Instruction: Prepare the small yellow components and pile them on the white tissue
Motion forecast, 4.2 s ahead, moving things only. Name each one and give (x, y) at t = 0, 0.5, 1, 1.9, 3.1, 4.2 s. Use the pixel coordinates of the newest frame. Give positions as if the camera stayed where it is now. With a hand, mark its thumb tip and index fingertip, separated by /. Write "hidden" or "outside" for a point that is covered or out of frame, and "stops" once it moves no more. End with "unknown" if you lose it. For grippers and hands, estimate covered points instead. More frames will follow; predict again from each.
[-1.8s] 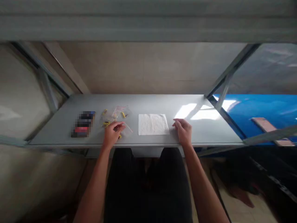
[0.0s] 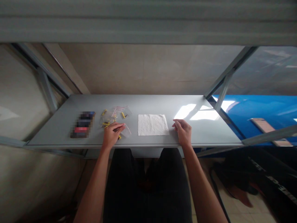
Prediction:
clear zip bag for yellow components: (123, 131) (123, 131) (135, 131) (137, 129) (139, 122) (147, 120)
left hand: (125, 126)/(125, 125) (126, 126)/(126, 124) (139, 126)/(140, 123) (139, 130)/(139, 130) (134, 119)/(133, 119) (142, 116)/(140, 112)
right hand: (176, 121)/(173, 121) (175, 121)/(172, 121) (142, 128)/(143, 133) (139, 128)/(139, 132) (146, 121)/(147, 124) (156, 114)/(155, 116)

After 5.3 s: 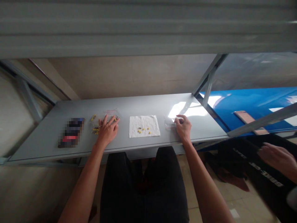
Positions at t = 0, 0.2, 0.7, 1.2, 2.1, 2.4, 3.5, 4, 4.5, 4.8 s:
clear zip bag for yellow components: (171, 124) (170, 123) (168, 123) (164, 120) (166, 121) (167, 125) (136, 130) (132, 132) stops
left hand: (117, 125)/(121, 120) (116, 123)/(117, 118) (120, 127)/(124, 126) (122, 131)/(124, 130) (120, 130)/(122, 129) (120, 130)/(122, 129) (139, 137)/(133, 122) (140, 138)/(134, 127) stops
right hand: (177, 119)/(176, 116) (176, 120)/(173, 119) (171, 120)/(170, 118) (168, 121)/(170, 114) (168, 121)/(171, 122) (172, 121)/(175, 122) (152, 127)/(151, 129) (150, 132)/(148, 134) (137, 132)/(136, 132) (144, 126)/(143, 126)

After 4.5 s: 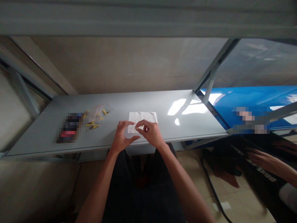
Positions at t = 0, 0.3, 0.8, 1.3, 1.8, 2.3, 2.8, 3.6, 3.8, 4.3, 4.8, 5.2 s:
left hand: (141, 136)/(135, 124) (139, 135)/(133, 124) (138, 132)/(131, 122) (138, 132)/(132, 122) (138, 132)/(132, 121) (139, 133)/(134, 122) (137, 131)/(131, 121) (125, 134)/(117, 120) (141, 130)/(137, 115) (139, 131)/(133, 116) (139, 131)/(135, 119) (138, 131)/(135, 120)
right hand: (137, 129)/(136, 128) (144, 122)/(143, 122) (155, 123)/(153, 123) (148, 125)/(147, 124) (145, 124)/(144, 125) (135, 127)/(133, 126) (134, 124)/(134, 127) (141, 124)/(140, 125) (137, 125)/(134, 125) (145, 125)/(144, 126) (140, 124)/(139, 124) (135, 126)/(133, 126)

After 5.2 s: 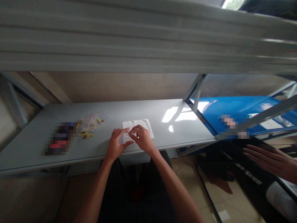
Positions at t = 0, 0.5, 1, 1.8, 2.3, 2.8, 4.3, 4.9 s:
clear zip bag for yellow components: (128, 136) (126, 134) (127, 134) (120, 129) (116, 126) (117, 129) (142, 133) (145, 123)
left hand: (133, 140)/(130, 129) (130, 137)/(124, 126) (130, 137)/(127, 125) (130, 125)/(136, 125) (118, 128)/(115, 118) (121, 134)/(116, 122) (148, 137)/(140, 120) (137, 131)/(132, 122)
right hand: (130, 135)/(128, 134) (135, 134)/(135, 133) (135, 134)/(133, 134) (149, 129)/(146, 130) (155, 131)/(153, 128) (146, 132)/(144, 132) (145, 134)/(144, 132) (154, 121)/(153, 121)

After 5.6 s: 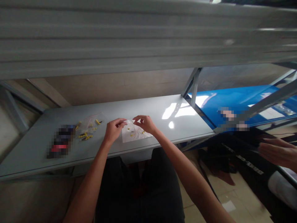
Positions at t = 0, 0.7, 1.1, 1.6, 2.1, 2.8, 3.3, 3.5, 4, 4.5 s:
clear zip bag for yellow components: (131, 126) (158, 124) (169, 121) stops
clear zip bag for yellow components: (84, 135) (84, 135) (84, 135) (86, 135) (78, 134) (119, 155) (122, 157) (124, 160) (124, 161) (126, 154)
left hand: (127, 123)/(127, 121) (120, 127)/(121, 126) (102, 134)/(103, 131) (87, 133)/(86, 131) (81, 129)/(80, 127) (111, 150)/(116, 144) (123, 152)/(121, 150) (128, 152)/(128, 152) (128, 154)/(128, 158) (124, 153)/(124, 156)
right hand: (134, 123)/(132, 122) (157, 114)/(157, 116) (173, 121)/(173, 117) (165, 127)/(162, 126) (168, 127)/(164, 126) (131, 149)/(129, 149) (129, 154)/(130, 158) (126, 157)/(129, 159) (129, 158)/(130, 161) (134, 149)/(132, 151)

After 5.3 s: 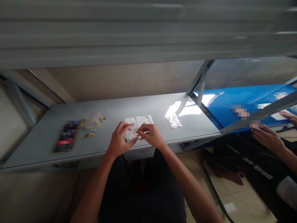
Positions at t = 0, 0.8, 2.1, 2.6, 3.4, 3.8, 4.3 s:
clear zip bag for yellow components: (133, 132) (143, 125) (149, 124) (175, 126) (173, 123) stops
clear zip bag for yellow components: (91, 135) (91, 135) (91, 135) (89, 135) (116, 135) (127, 153) (130, 160)
left hand: (138, 138)/(136, 124) (134, 129)/(137, 120) (141, 131)/(138, 116) (90, 135)/(89, 132) (107, 137)/(106, 132) (121, 154)/(122, 150) (135, 159)/(133, 157)
right hand: (136, 132)/(137, 135) (154, 124)/(152, 126) (157, 123)/(158, 124) (173, 122)/(178, 118) (127, 130)/(127, 128) (130, 151)/(134, 155) (129, 155)/(136, 158)

